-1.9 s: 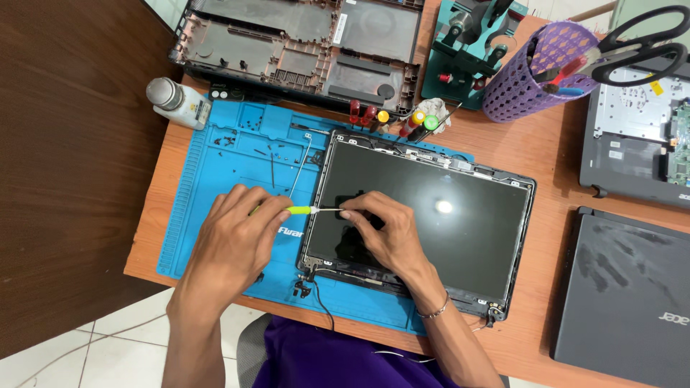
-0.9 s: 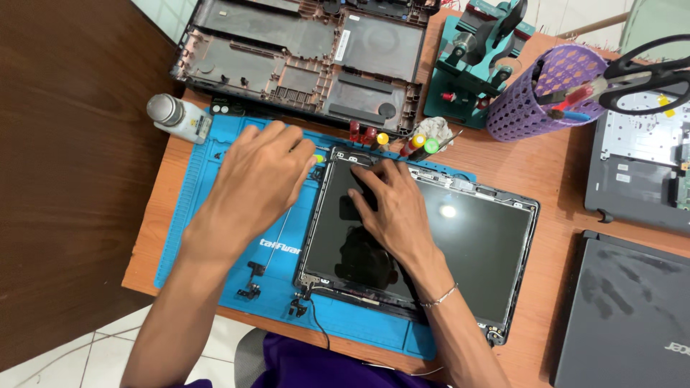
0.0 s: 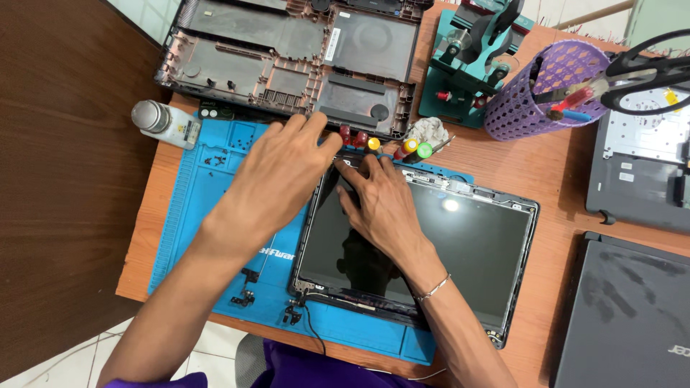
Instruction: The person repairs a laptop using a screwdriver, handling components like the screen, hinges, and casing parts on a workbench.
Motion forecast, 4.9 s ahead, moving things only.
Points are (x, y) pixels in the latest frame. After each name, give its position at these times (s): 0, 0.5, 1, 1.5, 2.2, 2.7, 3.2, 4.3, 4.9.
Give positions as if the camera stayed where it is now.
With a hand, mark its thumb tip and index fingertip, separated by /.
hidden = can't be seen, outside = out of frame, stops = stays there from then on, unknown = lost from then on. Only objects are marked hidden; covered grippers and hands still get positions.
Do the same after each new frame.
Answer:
lime green precision screwdriver: hidden hidden hidden hidden hidden hidden hidden (260, 175) (222, 215)
left hand: (305, 159)/(316, 150) (310, 158)/(314, 146) (319, 157)/(322, 149) (316, 157)/(318, 147) (325, 159)/(327, 151) (327, 159)/(329, 150) (326, 151)/(319, 144) (260, 180)/(245, 173) (218, 219)/(211, 216)
right hand: (343, 191)/(340, 161) (354, 193)/(340, 161) (354, 193)/(342, 167) (354, 195)/(342, 167) (352, 194)/(348, 172) (352, 195)/(346, 171) (355, 194)/(341, 162) (331, 195)/(325, 171) (277, 213)/(279, 205)

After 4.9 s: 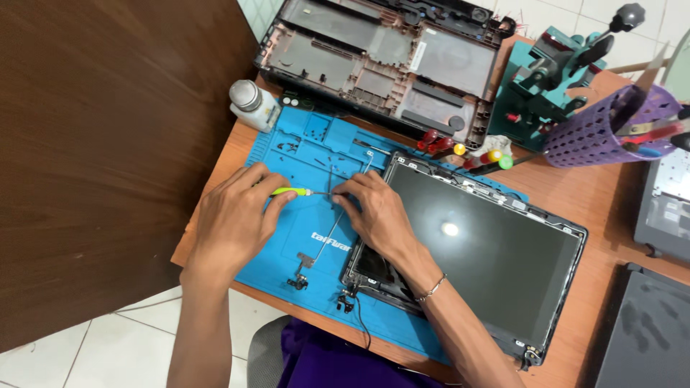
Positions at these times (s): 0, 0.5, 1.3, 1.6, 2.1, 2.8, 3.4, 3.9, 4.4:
lime green precision screwdriver: (293, 192) (274, 184) (257, 182) (257, 173) (278, 142) (305, 163) (351, 184) (379, 169) (386, 153)
left hand: (291, 194)/(282, 191) (271, 189)/(262, 189) (252, 188)/(245, 186) (250, 179)/(246, 176) (272, 147)/(271, 143) (293, 168)/(292, 159) (341, 189)/(340, 180) (370, 171)/(358, 173) (382, 153)/(368, 155)
right hand: (336, 201)/(337, 193) (339, 196)/(341, 188) (340, 188)/(341, 171) (335, 173)/(337, 156) (333, 166)/(334, 142) (349, 169)/(350, 155) (383, 190)/(382, 181) (405, 198)/(412, 175) (396, 191)/(403, 165)

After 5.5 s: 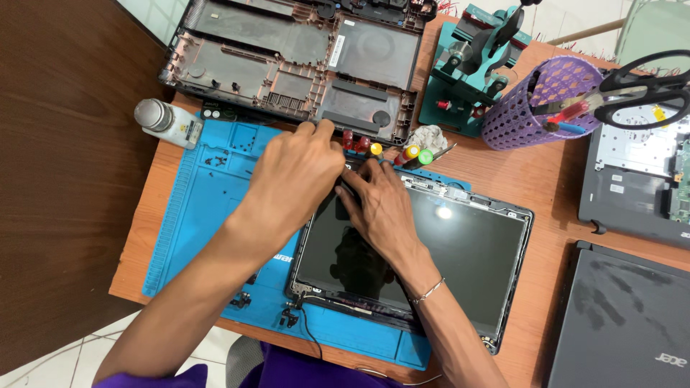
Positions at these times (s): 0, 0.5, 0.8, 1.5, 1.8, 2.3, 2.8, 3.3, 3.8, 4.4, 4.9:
left hand: (316, 164)/(319, 158) (335, 161)/(331, 161) (328, 159)/(329, 151) (312, 153)/(312, 144) (314, 156)/(318, 146) (320, 147)/(319, 143) (323, 153)/(325, 146) (324, 155)/(326, 146) (328, 152)/(329, 148) (326, 157)/(330, 147) (327, 159)/(330, 152)
right hand: (341, 191)/(342, 170) (342, 192)/(344, 176) (342, 192)/(343, 175) (343, 192)/(343, 169) (343, 192)/(344, 172) (345, 193)/(344, 179) (344, 191)/(346, 187) stops

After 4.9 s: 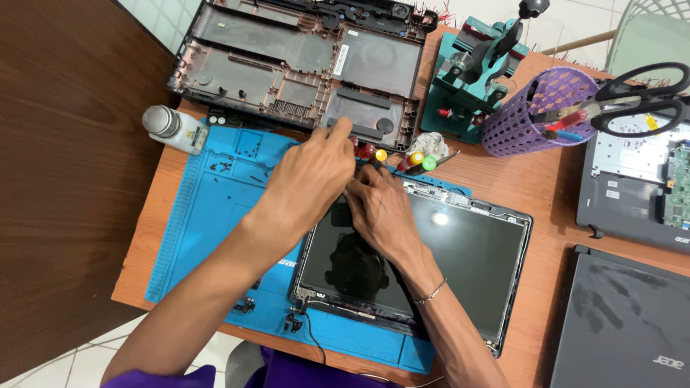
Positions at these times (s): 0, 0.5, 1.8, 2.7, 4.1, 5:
left hand: (329, 165)/(332, 158) (331, 165)/(332, 157) (333, 161)/(334, 152) (324, 159)/(324, 153) (286, 330)/(299, 312) (300, 327)/(300, 294)
right hand: (348, 195)/(348, 193) (349, 195)/(348, 192) (348, 195)/(348, 189) (348, 193)/(340, 173) (327, 312)/(318, 297) (330, 320)/(317, 297)

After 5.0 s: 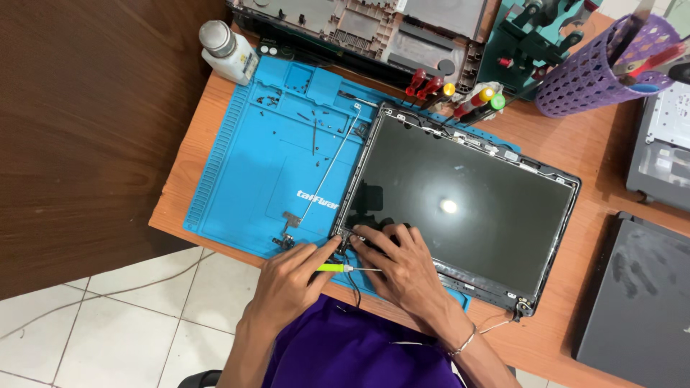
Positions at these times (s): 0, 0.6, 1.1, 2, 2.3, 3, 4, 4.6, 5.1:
lime green precision screwdriver: (332, 267) (308, 239) (265, 168) (257, 134) (264, 102) (273, 117) (310, 201) (316, 217) (308, 241)
left hand: (332, 270)/(336, 236) (299, 238)/(312, 225) (260, 177)/(261, 165) (250, 139)/(251, 132) (258, 106)/(257, 101) (262, 110)/(264, 117) (297, 197)/(300, 196) (310, 220)/(311, 208) (301, 245)/(290, 244)
right hand: (365, 264)/(355, 238) (361, 255)/(352, 238) (353, 214)/(352, 208) (335, 137)/(338, 111) (335, 133)/(338, 107) (335, 134)/(338, 111) (366, 198)/(367, 186) (367, 217)/(366, 203) (354, 258)/(349, 242)

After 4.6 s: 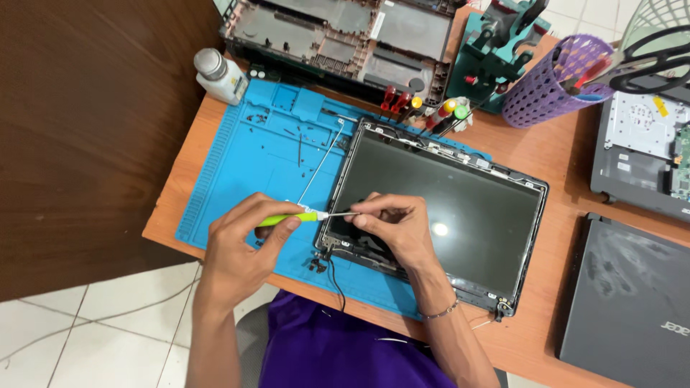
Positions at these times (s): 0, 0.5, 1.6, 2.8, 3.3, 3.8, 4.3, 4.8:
lime green precision screwdriver: (305, 218) (298, 242) hidden hidden hidden hidden hidden hidden
left hand: (299, 220)/(300, 209) (292, 245)/(282, 245) (292, 248)/(310, 230) (306, 244)/(309, 240) (306, 239)/(305, 239) (315, 247)/(318, 245) (309, 240)/(307, 241) (313, 239)/(305, 243)
right hand: (354, 220)/(352, 207) (343, 260)/(338, 244) (344, 257)/(337, 243) (345, 260)/(341, 250) (345, 259)/(341, 247) (349, 261)/(352, 257) (347, 260)/(344, 251) (345, 260)/(344, 252)

